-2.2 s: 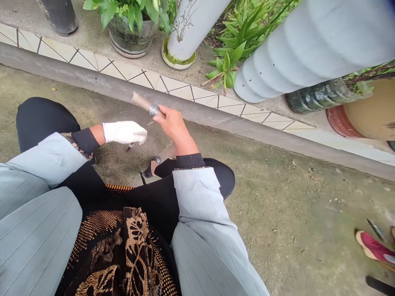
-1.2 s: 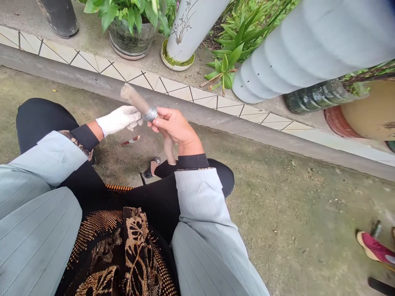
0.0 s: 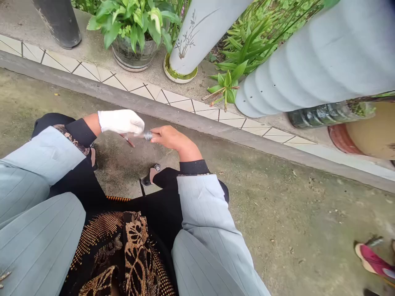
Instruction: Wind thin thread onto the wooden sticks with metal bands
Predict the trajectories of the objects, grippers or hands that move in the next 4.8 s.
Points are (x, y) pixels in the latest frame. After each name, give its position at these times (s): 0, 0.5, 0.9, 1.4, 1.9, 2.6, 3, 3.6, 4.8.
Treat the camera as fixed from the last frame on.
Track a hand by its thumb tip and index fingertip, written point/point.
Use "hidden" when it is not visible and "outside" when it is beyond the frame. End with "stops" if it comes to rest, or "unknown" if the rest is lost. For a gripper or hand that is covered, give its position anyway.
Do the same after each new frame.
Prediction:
wooden stick with grey wound band: (148, 136) (175, 109) (152, 143) (189, 103) (160, 134) (151, 144) (170, 111) (149, 149) (170, 111)
small reddish-brown spindle stick: (128, 141) (136, 144) (134, 143) (132, 142) (129, 141) (130, 145) (131, 146) (128, 139) hidden
left hand: (140, 135)/(137, 137) (153, 140)/(150, 145) (145, 141)/(139, 141) (151, 140)/(146, 145) (145, 126)/(142, 129) (143, 133)/(139, 136) (147, 143)/(143, 148) (140, 129)/(138, 133) (148, 136)/(145, 141)
right hand: (153, 140)/(155, 140) (168, 116)/(167, 118) (157, 148)/(159, 150) (180, 110)/(173, 111) (161, 145)/(158, 142) (157, 148)/(158, 149) (166, 116)/(165, 116) (155, 155)/(148, 153) (166, 119)/(164, 118)

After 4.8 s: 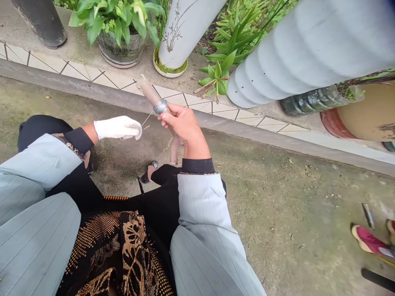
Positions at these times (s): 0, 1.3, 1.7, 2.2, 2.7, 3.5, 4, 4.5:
wooden stick with grey wound band: (160, 107) (158, 111) (159, 108) (163, 105) (155, 107) (150, 109) (153, 107) (155, 106)
small reddish-brown spindle stick: hidden (126, 133) (128, 141) (127, 140) (122, 140) (123, 138) (125, 137) (120, 138)
left hand: (140, 133)/(138, 139) (138, 119)/(143, 119) (139, 126)/(141, 125) (143, 120)/(144, 124) (141, 114)/(138, 115) (138, 122)/(141, 122) (138, 125)/(140, 125) (134, 116)/(136, 120)
right hand: (157, 115)/(155, 115) (159, 118)/(157, 119) (160, 114)/(159, 118) (164, 108)/(153, 105) (157, 113)/(143, 107) (150, 114)/(143, 113) (153, 109)/(146, 110) (154, 108)/(145, 107)

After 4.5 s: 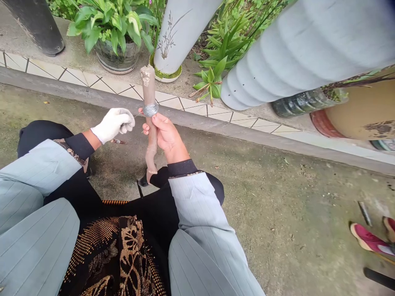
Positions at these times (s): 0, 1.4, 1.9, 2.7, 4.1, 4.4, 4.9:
wooden stick with grey wound band: (151, 110) (159, 108) (141, 142) (151, 127) (157, 111) (148, 122) (149, 115)
small reddish-brown spindle stick: (117, 141) (123, 143) (121, 140) hidden (117, 139) (122, 149) (123, 143)
left hand: (131, 121)/(134, 124) (139, 127)/(140, 130) (132, 127)/(133, 129) (135, 143)/(135, 147) (136, 133)/(134, 139) (135, 147)/(132, 149) (136, 131)/(134, 138)
right hand: (150, 113)/(142, 111) (155, 110)/(153, 111) (148, 146)/(145, 146) (153, 134)/(152, 132) (151, 122)/(147, 119) (151, 130)/(150, 128) (148, 123)/(144, 121)

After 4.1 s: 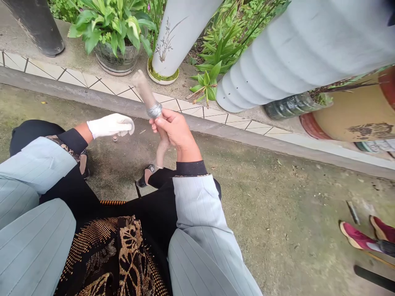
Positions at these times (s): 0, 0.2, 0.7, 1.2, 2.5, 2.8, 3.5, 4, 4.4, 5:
wooden stick with grey wound band: (155, 111) (146, 123) (148, 115) (138, 154) (141, 143) (146, 120) (132, 148) (141, 129) (135, 151) (133, 161)
small reddish-brown spindle stick: (115, 138) (121, 148) (122, 143) (118, 150) hidden (118, 141) (106, 155) (119, 160) (107, 159) (118, 173)
left hand: (135, 133)/(133, 138) (133, 146)/(131, 149) (135, 130)/(133, 137) (132, 143)/(127, 146) unknown
right hand: (150, 122)/(145, 119) (149, 130)/(149, 129) (147, 123)/(142, 121) (146, 158)/(141, 158) (148, 147)/(147, 148) (145, 128)/(140, 126) (137, 158)/(128, 151) (141, 136)/(141, 132) (137, 161)/(128, 151) (140, 165)/(135, 162)

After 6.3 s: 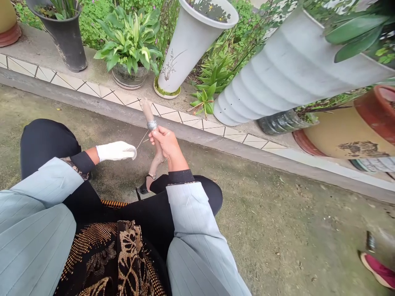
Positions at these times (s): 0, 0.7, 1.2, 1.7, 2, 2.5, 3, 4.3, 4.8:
wooden stick with grey wound band: (152, 125) (147, 131) (134, 157) (143, 136) (137, 158) (141, 143) (150, 127) (148, 132) (136, 164)
left hand: (134, 155)/(132, 159) (132, 145)/(130, 151) (130, 147)/(127, 150) (133, 156)/(131, 161) (130, 153)/(125, 156) (132, 157)/(129, 161) (133, 154)/(133, 157) (134, 148)/(132, 153) (131, 155)/(127, 158)
right hand: (150, 131)/(149, 133) (146, 139)/(142, 137) (142, 161)/(138, 159) (145, 144)/(144, 141) (144, 161)/(141, 161) (145, 150)/(144, 149) (150, 136)/(148, 134) (147, 141)/(142, 136) (144, 167)/(138, 166)

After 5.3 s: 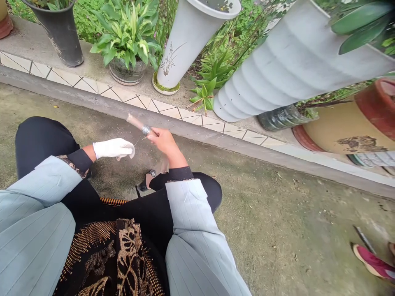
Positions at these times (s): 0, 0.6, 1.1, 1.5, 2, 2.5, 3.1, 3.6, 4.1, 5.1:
wooden stick with grey wound band: (146, 130) (152, 123) (137, 150) (142, 141) (148, 126) (138, 159) (150, 125) (139, 159) (154, 119) (151, 138)
small reddish-brown spindle stick: (119, 159) (118, 158) (118, 160) (118, 162) (117, 163) (116, 165) (116, 166) (115, 167) hidden hidden
left hand: (135, 153)/(131, 158) (134, 149)/(133, 155) (131, 146)/(128, 150) (131, 155)/(129, 159) (135, 149)/(132, 155) (130, 158)/(125, 162) (137, 156)/(133, 162) (134, 156)/(129, 160) (136, 151)/(132, 156) (139, 136)/(133, 141)
right hand: (146, 138)/(145, 135) (148, 133)/(144, 132) (142, 157)/(137, 153) (146, 148)/(145, 147) (147, 132)/(147, 131) (145, 162)/(143, 162) (148, 131)/(148, 131) (145, 162)/(144, 162) (150, 126)/(150, 130) (157, 141)/(156, 142)

